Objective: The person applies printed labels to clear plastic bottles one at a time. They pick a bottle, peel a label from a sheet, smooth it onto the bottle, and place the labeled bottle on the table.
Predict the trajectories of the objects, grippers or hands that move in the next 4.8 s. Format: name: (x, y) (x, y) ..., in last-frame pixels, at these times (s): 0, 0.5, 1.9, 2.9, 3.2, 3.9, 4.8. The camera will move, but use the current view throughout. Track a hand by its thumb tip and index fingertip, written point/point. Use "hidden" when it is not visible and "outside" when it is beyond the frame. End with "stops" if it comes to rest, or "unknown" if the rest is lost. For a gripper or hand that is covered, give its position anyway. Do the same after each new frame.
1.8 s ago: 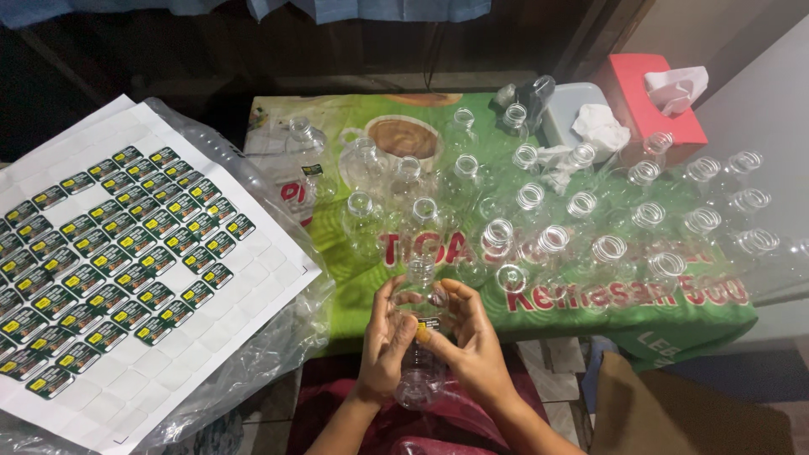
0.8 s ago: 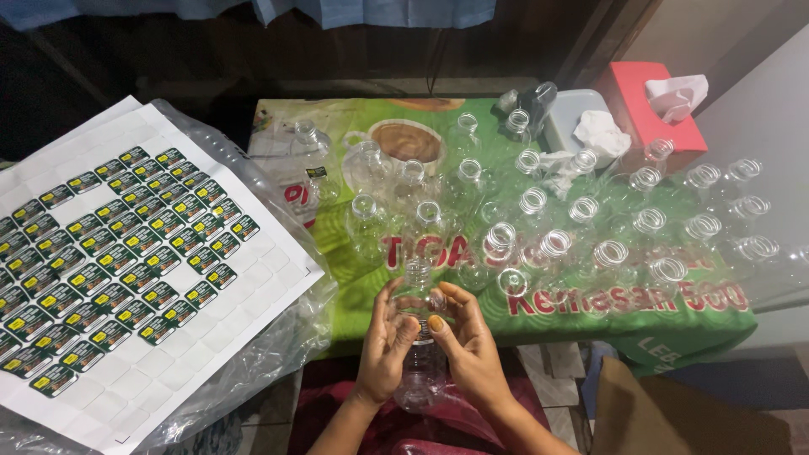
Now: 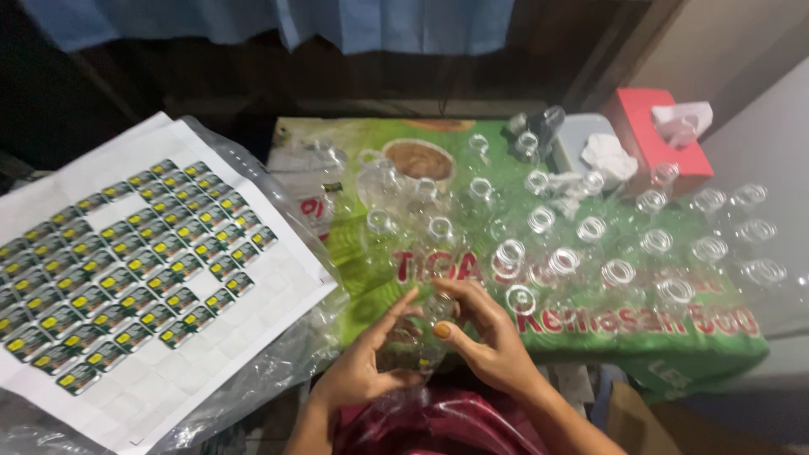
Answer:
clear plastic bottle: (415, 339) (433, 221) (362, 163) (356, 173) stops
clear plastic bottle: (331, 177) (331, 177) (320, 166) (312, 166) (311, 176) stops
clear plastic bottle: (384, 245) (384, 245) (384, 245) (384, 245) (377, 240) (395, 361) (318, 384)
left hand: (418, 386)/(412, 291) (311, 241)/(303, 227) (319, 145)/(330, 128) (336, 158)/(325, 130) (346, 263)/(342, 239) (398, 378)/(371, 312) (330, 370)/(288, 342)
right hand: (437, 330)/(437, 285) (443, 184)/(452, 149) (355, 141)/(359, 117) (365, 163)/(372, 138) (367, 239)/(367, 209) (396, 275)/(375, 259) (347, 311)/(342, 294)

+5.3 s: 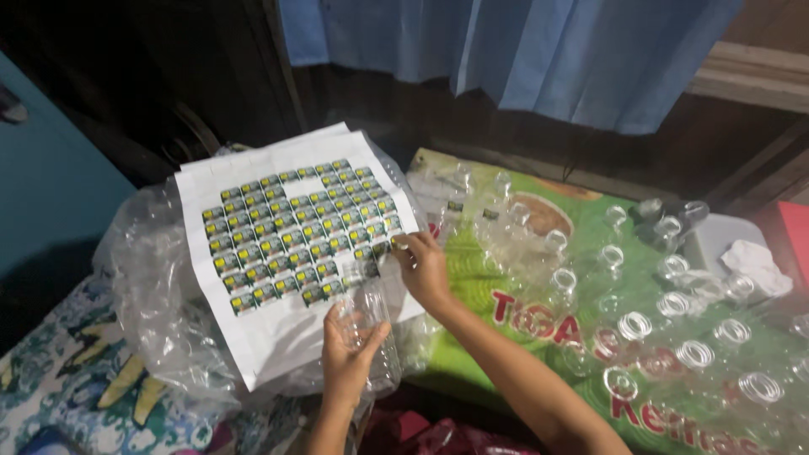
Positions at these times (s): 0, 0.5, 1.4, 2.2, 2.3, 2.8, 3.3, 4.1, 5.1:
clear plastic bottle: (370, 331) (372, 323) (414, 342) (491, 392) (494, 394) (496, 390) stops
green and yellow label: (380, 249) (385, 252) (470, 294) (513, 381) (513, 386) (508, 384) (509, 383) (507, 380) (506, 376)
left hand: (385, 326)/(345, 300) (386, 321)/(349, 295) (431, 343)/(399, 307) (513, 403)/(481, 339) (518, 405)/(484, 340) (522, 404)/(485, 339) (524, 401)/(485, 337) (523, 397)/(485, 335) (519, 387)/(481, 332)
right hand: (397, 251)/(396, 240) (394, 247)/(393, 243) (480, 296)/(483, 286) (530, 376)/(522, 372) stops

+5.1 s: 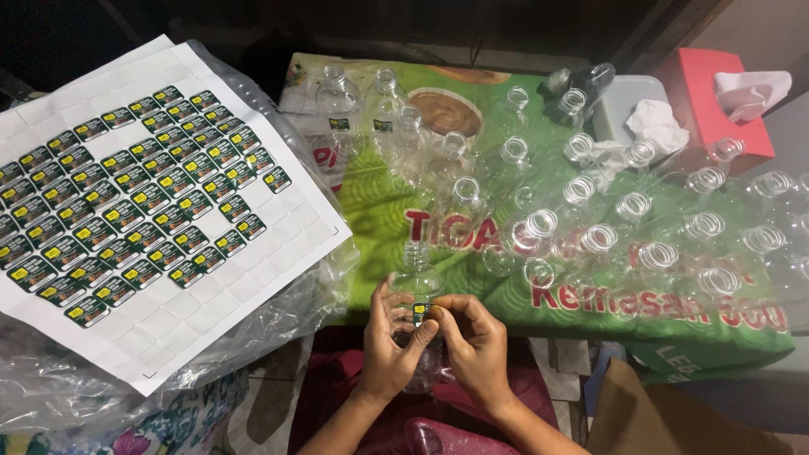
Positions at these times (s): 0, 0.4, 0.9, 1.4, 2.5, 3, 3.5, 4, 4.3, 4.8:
left hand: (434, 325)/(391, 273) (432, 322)/(390, 272) (429, 318)/(389, 272) (427, 317)/(389, 273) (426, 318)/(393, 275) (414, 316)/(399, 276) (420, 317)/(398, 277) (395, 306)/(391, 276) (394, 306)/(384, 271) (405, 311)/(393, 274)
right hand: (440, 310)/(438, 303) (438, 311)/(436, 303) (437, 310)/(434, 303) (436, 311)/(438, 303) (435, 311)/(445, 305) (447, 308)/(456, 295) (457, 299)/(453, 285) (457, 306)/(455, 295) (438, 317)/(440, 321) (431, 310)/(448, 283)

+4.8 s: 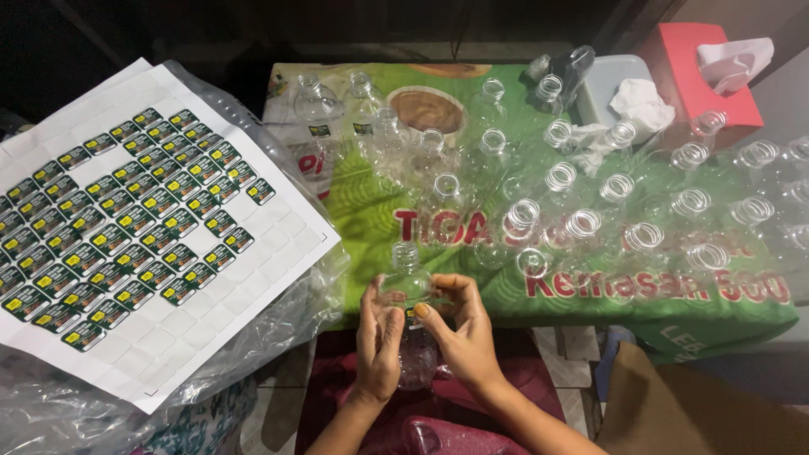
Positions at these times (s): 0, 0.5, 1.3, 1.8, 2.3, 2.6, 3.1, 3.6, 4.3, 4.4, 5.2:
clear plastic bottle: (363, 114) (363, 114) (363, 114) (363, 114) (363, 114) (363, 114) (362, 109) (362, 105) (372, 95) stops
clear plastic bottle: (411, 318) (406, 320) (351, 166) (342, 158) (346, 156) (346, 158) (330, 120) (420, 56) (419, 104) stops
green and yellow label: (413, 316) (410, 315) (350, 180) (348, 173) (347, 167) (345, 167) (328, 130) (373, 123) (419, 116) (416, 116) hidden
left hand: (394, 312)/(381, 276) (389, 312)/(376, 276) (330, 226)/(306, 191) (337, 219)/(319, 189) (344, 214)/(326, 186) (345, 212)/(327, 184) (331, 191)/(312, 162) (359, 79)/(372, 55) (371, 76)/(384, 65) (371, 81)/(387, 59) (327, 92)/(332, 86)
right hand: (420, 308)/(435, 281) (414, 327)/(434, 275) (342, 141)/(342, 104) (324, 135)/(322, 103) (338, 137)/(332, 103) (339, 138)/(333, 104) (321, 76)/(321, 44) (426, 8)/outside (416, 78)/(411, 51) (415, 80)/(408, 51) (377, 130)/(378, 108)

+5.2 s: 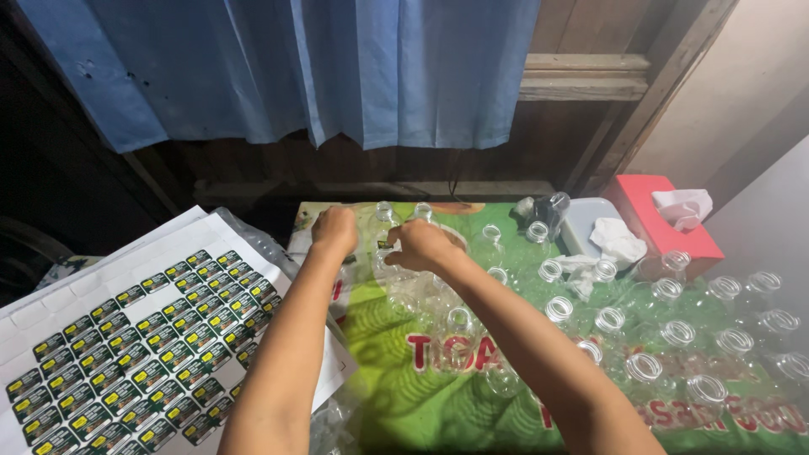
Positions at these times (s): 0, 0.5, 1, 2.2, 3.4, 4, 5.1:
clear plastic bottle: (456, 337) (456, 337) (456, 337) (456, 337) (456, 337) (444, 341) outside
green and yellow label: (246, 355) (246, 355) (246, 355) (250, 365) (437, 416) (482, 407) (485, 384)
left hand: (344, 229)/(349, 223) (366, 201)/(364, 204) (289, 395)/(283, 379) (242, 408)/(230, 379) (429, 423)/(428, 411) (467, 359)/(427, 323) (405, 427)/(432, 412)
right hand: (389, 264)/(389, 244) (392, 260)/(401, 248) (305, 334)/(296, 324) (255, 359)/(252, 353) (449, 417)/(449, 418) (492, 415)/(492, 414) outside/(487, 394)

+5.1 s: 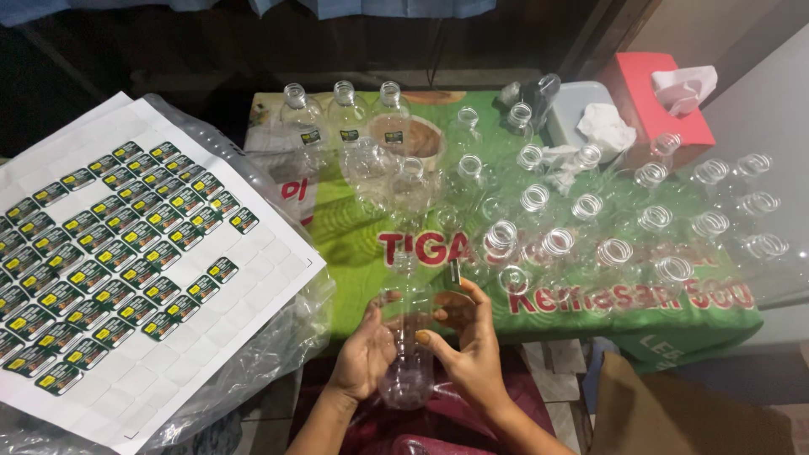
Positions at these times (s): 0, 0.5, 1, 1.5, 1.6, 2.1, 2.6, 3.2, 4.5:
green and yellow label: (455, 272) (441, 292) (417, 333) (415, 334) (414, 334) (415, 334) (414, 334) (413, 332) (410, 327)
left hand: (375, 310)/(402, 298) (381, 325)/(393, 291) (403, 326)/(398, 284) (399, 326)/(396, 285) (399, 326)/(396, 285) (400, 327)/(396, 285) (400, 327)/(394, 285) (400, 325)/(393, 283) (403, 329)/(380, 280)
right hand: (417, 338)/(456, 280) (444, 323)/(448, 302) (427, 330)/(428, 339) (425, 331)/(427, 336) (424, 331)/(427, 336) (424, 332)/(427, 337) (424, 331)/(426, 335) (422, 328)/(427, 334) (417, 324)/(427, 325)

